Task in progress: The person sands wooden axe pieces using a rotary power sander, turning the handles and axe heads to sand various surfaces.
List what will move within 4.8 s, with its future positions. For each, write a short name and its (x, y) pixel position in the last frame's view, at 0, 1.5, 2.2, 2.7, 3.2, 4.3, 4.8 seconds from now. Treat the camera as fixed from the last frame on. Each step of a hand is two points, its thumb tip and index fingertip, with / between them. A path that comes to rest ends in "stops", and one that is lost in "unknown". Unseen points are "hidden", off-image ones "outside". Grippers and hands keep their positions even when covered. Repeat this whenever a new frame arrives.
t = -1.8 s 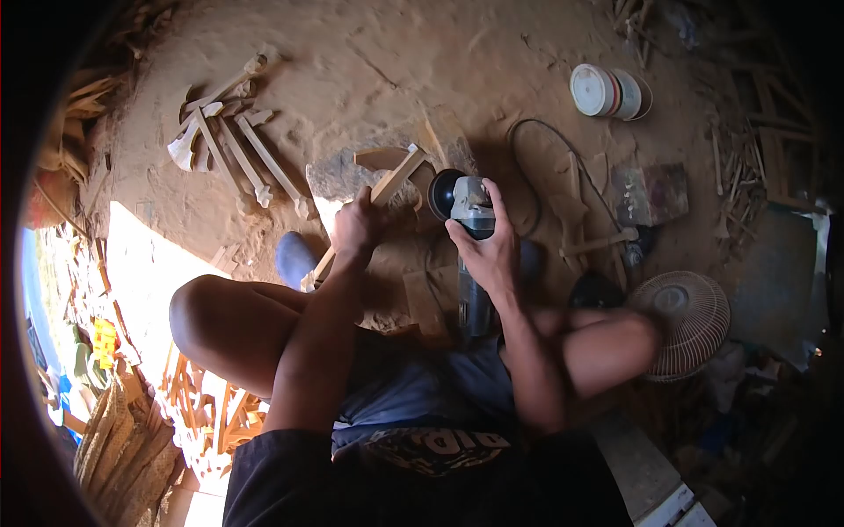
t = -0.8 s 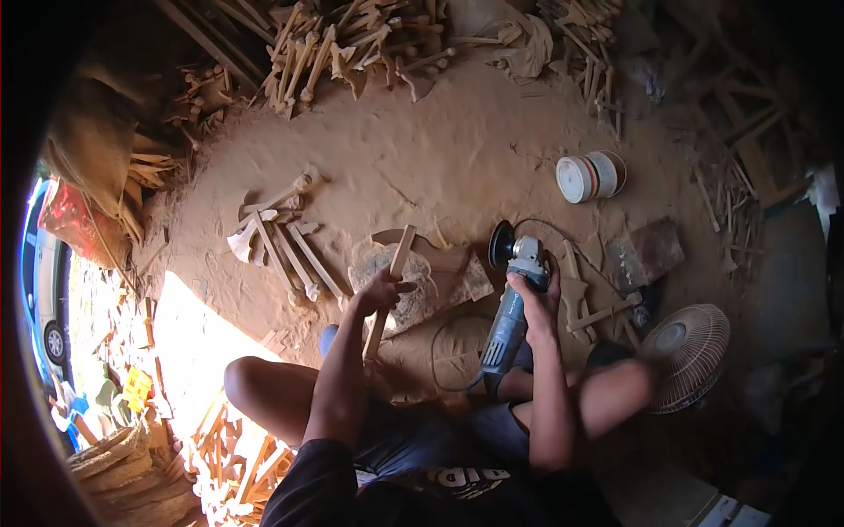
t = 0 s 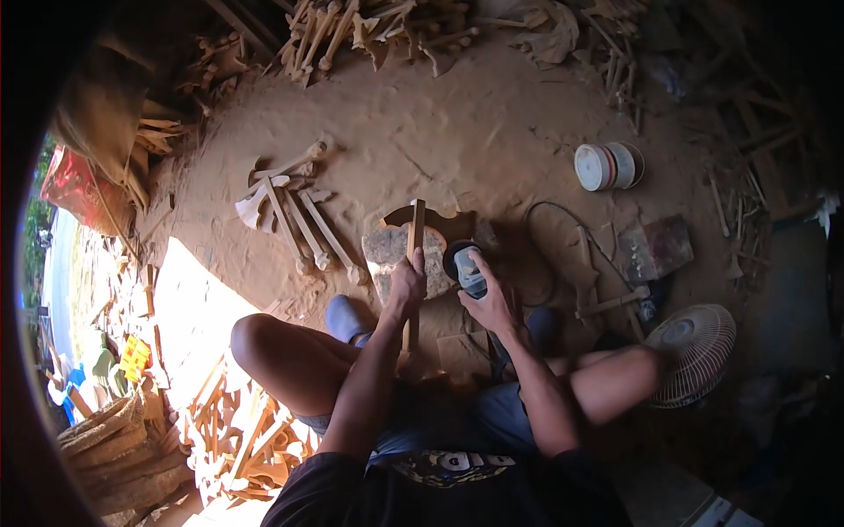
rotary power sander: (477, 287) (477, 285) (476, 271) (460, 264) (467, 274) (462, 263) (470, 277)
right hand: (463, 292)/(473, 249) (463, 291)/(475, 252) (463, 277)/(477, 237) (446, 270)/(457, 227) (452, 280)/(466, 240) (446, 268)/(461, 227) (454, 282)/(468, 242)

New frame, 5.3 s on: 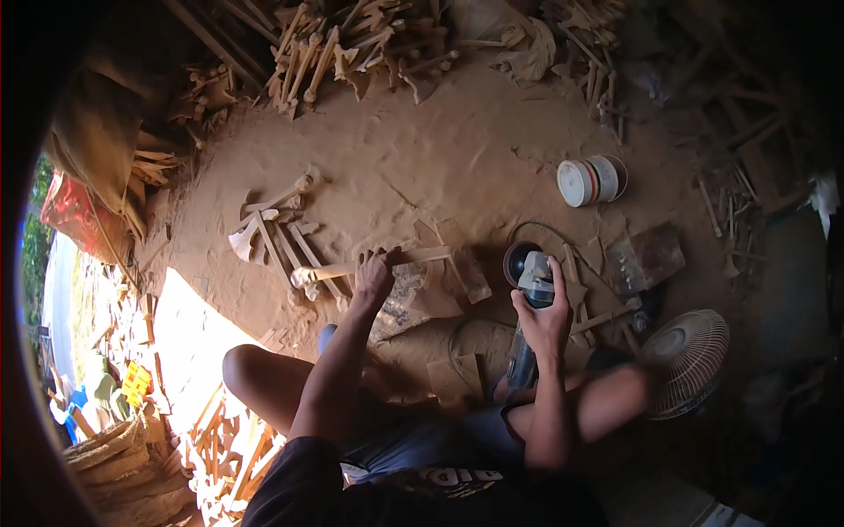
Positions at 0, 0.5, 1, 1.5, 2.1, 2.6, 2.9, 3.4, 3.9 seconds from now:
carved wooden axe: (402, 258) (426, 268) stops
rotary power sander: (533, 300) (496, 301) (464, 316) (459, 314) (476, 298) (485, 296) (481, 297) (464, 309) (460, 312)
left hand: (389, 265)/(399, 248) (415, 294)/(394, 274) (410, 292)/(392, 275) (411, 293)/(394, 278) (411, 292)/(393, 279) (410, 288)/(379, 274) (402, 285)/(374, 285) (397, 283)/(378, 277) (397, 282)/(377, 276)
right hand: (519, 292)/(550, 256) (481, 306)/(500, 265) (453, 325)/(462, 284) (448, 321)/(457, 281) (463, 302)/(479, 266) (471, 298)/(489, 261) (468, 303)/(483, 264) (451, 317)/(461, 277) (447, 318)/(455, 278)

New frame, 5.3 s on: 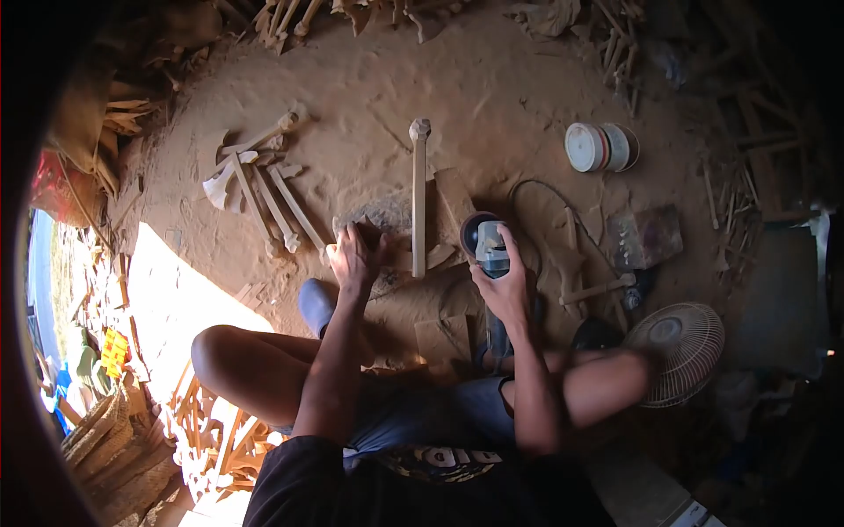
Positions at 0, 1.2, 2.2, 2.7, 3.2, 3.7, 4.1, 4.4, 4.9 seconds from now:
carved wooden axe: (419, 231) (421, 236) (421, 237) (422, 238) (370, 178) (403, 236) (411, 259) stops
rotary power sander: (494, 266) (461, 302) (497, 277) (515, 291) (564, 264) (555, 265) (474, 246) (429, 232) (431, 247)
left hand: (382, 240)/(356, 230) (411, 278)/(410, 267) (411, 279)/(409, 269) (410, 280)/(409, 268) (347, 192)/(354, 179) (377, 193)/(377, 206) (389, 228)/(389, 233) (388, 222)/(388, 237) (384, 219)/(385, 238)
right hand: (479, 269)/(500, 228) (451, 312)/(456, 272) (476, 267)/(496, 229) (494, 276)/(516, 239) (585, 242)/(567, 224) (600, 233)/(561, 229) (453, 253)/(481, 206) (416, 241)/(423, 196) (420, 257)/(425, 213)

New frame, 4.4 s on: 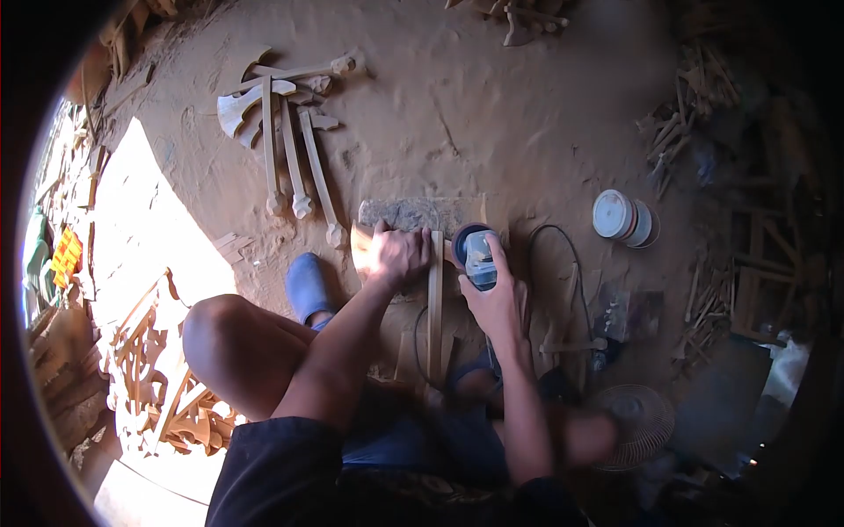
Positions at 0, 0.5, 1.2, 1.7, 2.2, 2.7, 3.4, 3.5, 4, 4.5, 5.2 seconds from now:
rotary power sander: (483, 273) (474, 285) (499, 269) (493, 265) (524, 301) (483, 301) (472, 301) (471, 303) (487, 312) (510, 304) (538, 339)
right hand: (465, 276)/(491, 232) (459, 290)/(481, 248) (474, 254)/(493, 211) (468, 250)/(481, 205) (501, 280)/(519, 248) (465, 305)/(484, 266) (459, 308)/(468, 273) (458, 313)/(467, 275) (470, 315)/(489, 284) (490, 304)/(520, 274) (525, 328)/(555, 295)

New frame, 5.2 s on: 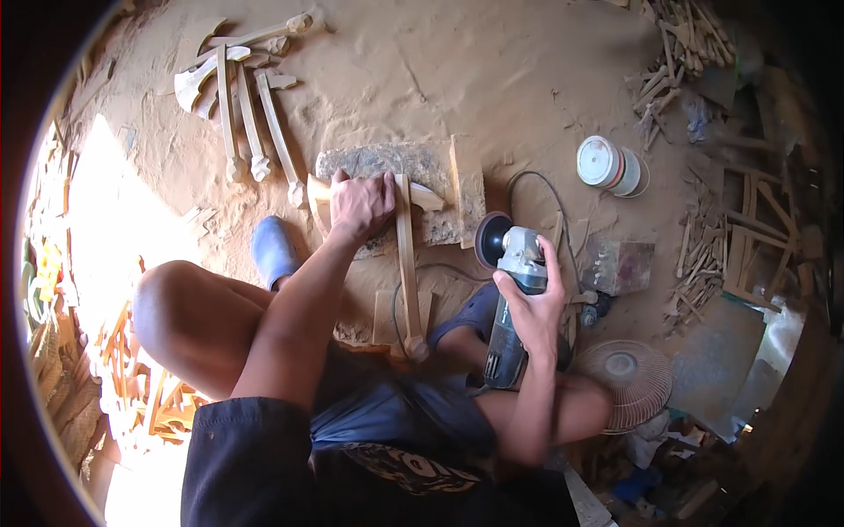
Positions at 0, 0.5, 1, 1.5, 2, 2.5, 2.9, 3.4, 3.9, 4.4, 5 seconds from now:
carved wooden axe: (404, 224) (394, 249) (397, 214) (568, 178) (620, 92) (407, 230) (419, 231) (434, 226) (425, 191) (424, 186) (427, 182)
rotary power sander: (517, 290) (613, 342) (610, 347) (611, 346) (620, 353) (610, 349) (589, 325) (590, 299) (581, 273) (516, 163) (486, 135)
left hand: (389, 174)/(380, 193) (432, 246)/(405, 212) (434, 225)/(427, 183) (545, 143)/(648, 61) (574, 105)/(698, 103) (401, 239)/(426, 225) (426, 210)/(411, 174) (440, 206)/(411, 179) (407, 157)/(395, 161) (404, 160)/(398, 153) (403, 159)/(401, 155)
right hand: (501, 277)/(535, 239) (633, 327)/(655, 309) (641, 330)/(668, 321) (647, 338)/(649, 324) (659, 346)/(663, 334) (648, 334)/(660, 326) (586, 310)/(621, 286) (577, 285)/(612, 257) (570, 264)/(603, 237) (488, 140)/(507, 101) (451, 115)/(461, 83)

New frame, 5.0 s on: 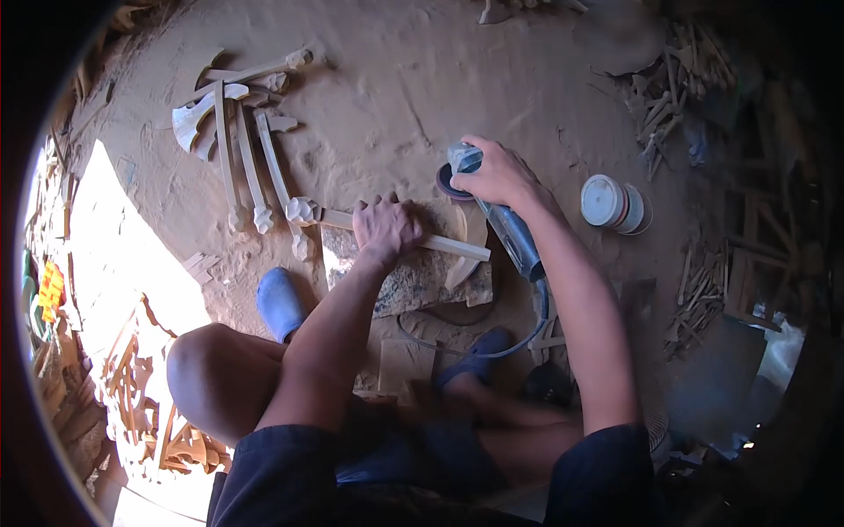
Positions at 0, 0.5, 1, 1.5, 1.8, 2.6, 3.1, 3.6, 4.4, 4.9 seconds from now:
carved wooden axe: (433, 242) (433, 242) (435, 243) (418, 285) (422, 294) (424, 283) stops
rotary power sander: (494, 202) (525, 198) (554, 220) (614, 345) (562, 354) (473, 350) (494, 346) (501, 347) (487, 335) (482, 322)
left hand: (409, 220)/(407, 214) (410, 219)/(407, 214) (412, 218)/(415, 217) (407, 253)/(413, 242) (422, 252)/(425, 234) (428, 246)/(413, 190) stops
right hand: (459, 183)/(468, 141) (496, 171)/(508, 140) (535, 185)/(546, 173) (604, 329)/(643, 295) (540, 357)/(579, 318) (457, 361)/(476, 324) (478, 352)/(503, 319) (484, 353)/(512, 320) (471, 338)/(499, 302) (469, 326)/(496, 288)

